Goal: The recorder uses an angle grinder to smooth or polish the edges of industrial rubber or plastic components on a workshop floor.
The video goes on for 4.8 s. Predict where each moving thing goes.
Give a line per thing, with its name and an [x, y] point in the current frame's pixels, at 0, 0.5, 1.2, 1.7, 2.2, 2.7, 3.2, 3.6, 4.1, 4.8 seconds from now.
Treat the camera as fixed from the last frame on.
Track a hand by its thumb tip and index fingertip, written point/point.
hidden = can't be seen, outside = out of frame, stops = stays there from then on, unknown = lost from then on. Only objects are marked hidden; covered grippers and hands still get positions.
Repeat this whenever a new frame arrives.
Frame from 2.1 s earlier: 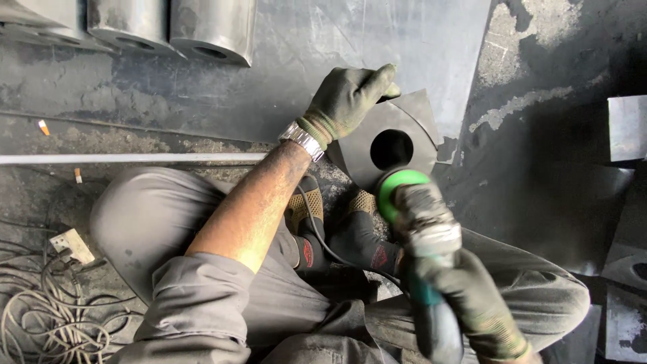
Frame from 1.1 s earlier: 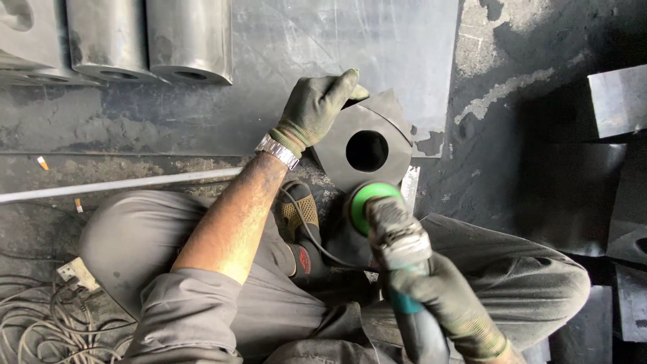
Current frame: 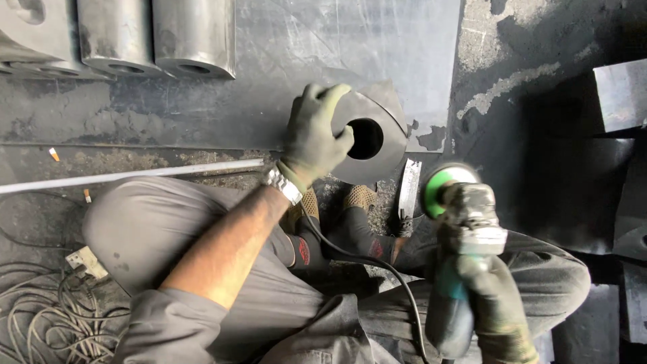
teal angle grinder with green disc: [461, 263] [414, 263] [428, 268] [391, 249] [404, 245] [447, 276] [442, 273] [439, 263] [430, 254] [416, 263]
dark gray rubber block with round bore: [361, 136] [360, 139] [363, 136] [370, 138] [369, 137] [361, 137] [355, 138] [354, 148] stops
left hand: [348, 126]/[347, 85] [357, 122]/[365, 93] [360, 124]/[378, 93] [356, 64]/[372, 83] [362, 69]/[372, 84] [358, 87]/[327, 71] [347, 123]/[389, 75] [392, 217]/[363, 234] [420, 316]/[430, 307] [418, 319]/[423, 321]
right hand: [471, 267]/[462, 254] [404, 273]/[398, 256] [426, 276]/[420, 259] [391, 261]/[383, 239] [407, 253]/[398, 236] [449, 290]/[445, 260] [451, 275]/[438, 256] [457, 264]/[429, 239] [442, 246]/[419, 238] [417, 263]/[406, 256]

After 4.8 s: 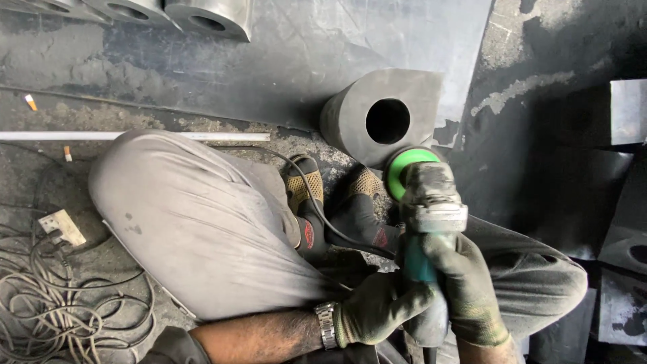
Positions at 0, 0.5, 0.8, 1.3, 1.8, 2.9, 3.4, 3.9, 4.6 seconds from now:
teal angle grinder with green disc: [429, 246] [440, 243] [415, 242] [423, 241] [443, 246] [435, 235] [421, 236] [430, 228] [440, 274]
left hand: [430, 299]/[431, 303] [431, 293]/[435, 296] [423, 292]/[427, 303] [423, 295]/[428, 298] [437, 303]/[434, 302] [434, 288]/[440, 288] [420, 288]/[419, 297] [425, 284]/[426, 285] [446, 332]/[438, 305]
right hand: [431, 245]/[417, 240] [439, 239]/[424, 231] [421, 240]/[414, 239] [425, 241]/[415, 233] [456, 243]/[440, 227] [441, 231]/[427, 224] [424, 234]/[410, 229] [437, 227]/[423, 219] [449, 282]/[432, 261]

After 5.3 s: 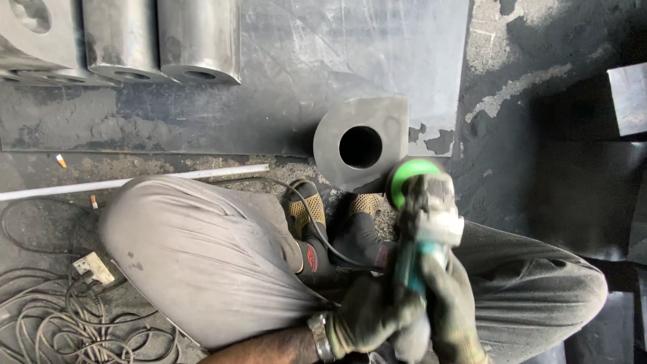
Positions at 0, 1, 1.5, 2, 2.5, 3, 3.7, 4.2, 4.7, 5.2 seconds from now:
teal angle grinder with green disc: [424, 254] [416, 207] [422, 189] [436, 293] [426, 259] [419, 254] [416, 248] [401, 244] [392, 242] [464, 267]
left hand: [415, 306]/[415, 300] [410, 261]/[410, 268] [416, 235]/[417, 242] [435, 351]/[438, 336] [418, 303]/[425, 289] [412, 299]/[426, 292] [410, 292]/[421, 287] [402, 284]/[412, 290] [399, 288]/[407, 281] [443, 312]/[455, 299]
right hand: [427, 262]/[414, 246] [422, 217]/[406, 210] [429, 192]/[412, 181] [440, 299]/[431, 281] [418, 267]/[422, 240] [405, 266]/[411, 237] [411, 256]/[415, 233] [398, 254]/[402, 230] [384, 253]/[390, 225] [466, 273]/[467, 251]

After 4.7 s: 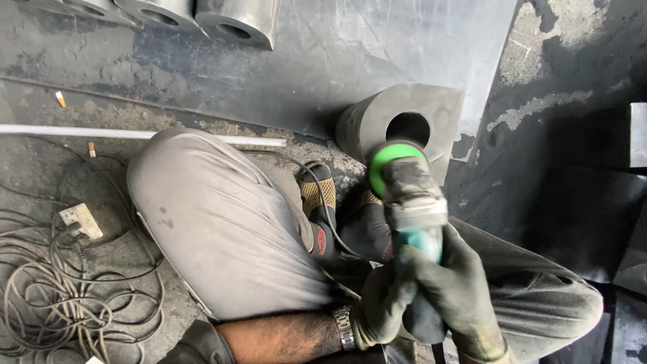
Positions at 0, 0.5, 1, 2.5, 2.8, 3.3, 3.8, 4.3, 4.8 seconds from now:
teal angle grinder with green disc: [418, 239] [485, 274] [456, 244] [436, 253] [449, 250] [431, 244] [427, 235] [521, 282] [490, 267]
left hand: [416, 285]/[421, 280] [467, 314]/[474, 303] [445, 280]/[450, 272] [430, 300]/[433, 297] [438, 296]/[440, 296] [428, 293]/[429, 292] [426, 270]/[429, 276] [440, 228]/[435, 174] [430, 201]/[446, 143]
right hand: [415, 248]/[420, 222] [483, 280]/[484, 259] [451, 251]/[450, 228] [433, 263]/[435, 236] [448, 257]/[447, 235] [435, 253]/[436, 229] [425, 248]/[427, 220] [529, 295]/[510, 276] [504, 282]/[486, 267]

